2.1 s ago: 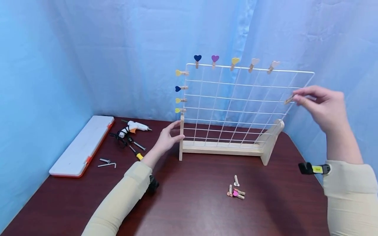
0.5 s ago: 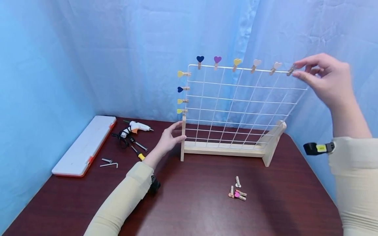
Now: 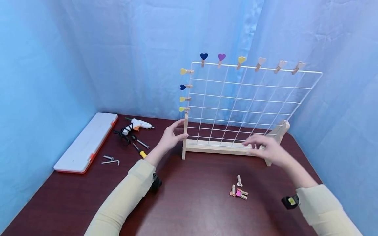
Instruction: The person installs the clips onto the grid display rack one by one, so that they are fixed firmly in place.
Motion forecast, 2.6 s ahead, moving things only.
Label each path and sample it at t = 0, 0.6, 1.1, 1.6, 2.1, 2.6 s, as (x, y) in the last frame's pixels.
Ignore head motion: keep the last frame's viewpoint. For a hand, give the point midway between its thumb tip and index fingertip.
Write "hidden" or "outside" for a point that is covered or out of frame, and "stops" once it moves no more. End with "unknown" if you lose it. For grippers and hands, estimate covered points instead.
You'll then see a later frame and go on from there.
white heart wooden clip: (239, 181) (239, 182) (244, 173) (268, 132) (314, 77) (315, 68)

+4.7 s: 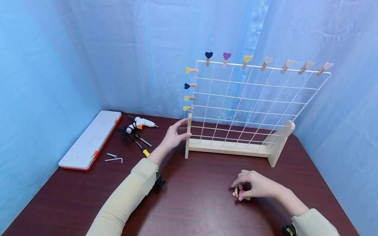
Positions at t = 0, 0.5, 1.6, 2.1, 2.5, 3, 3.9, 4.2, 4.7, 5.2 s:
orange heart wooden clip: (236, 192) (236, 191) (293, 121) (331, 90) (324, 88) stops
orange heart wooden clip: (247, 192) (247, 192) (247, 192) (247, 192) (247, 192) (247, 192) (247, 192) (247, 192) (250, 191) (260, 170)
right hand: (238, 191) (236, 191) (300, 121) (342, 89) (333, 87) (328, 93) (247, 181) (245, 188) (248, 187) (262, 166)

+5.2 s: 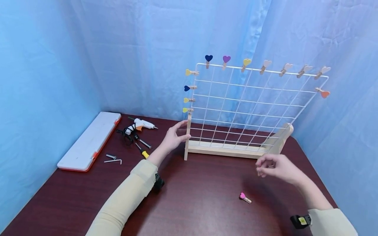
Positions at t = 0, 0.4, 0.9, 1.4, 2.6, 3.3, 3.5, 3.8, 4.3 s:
orange heart wooden clip: (259, 172) (287, 133) (316, 110) (310, 105) stops
pink heart wooden clip: (245, 198) (245, 198) (245, 198) (245, 198) (245, 198) (245, 196) (245, 195) (245, 191) (277, 141)
right hand: (261, 168) (292, 136) (323, 110) (318, 105) (250, 169) (243, 195) (243, 194) (246, 188) (277, 144)

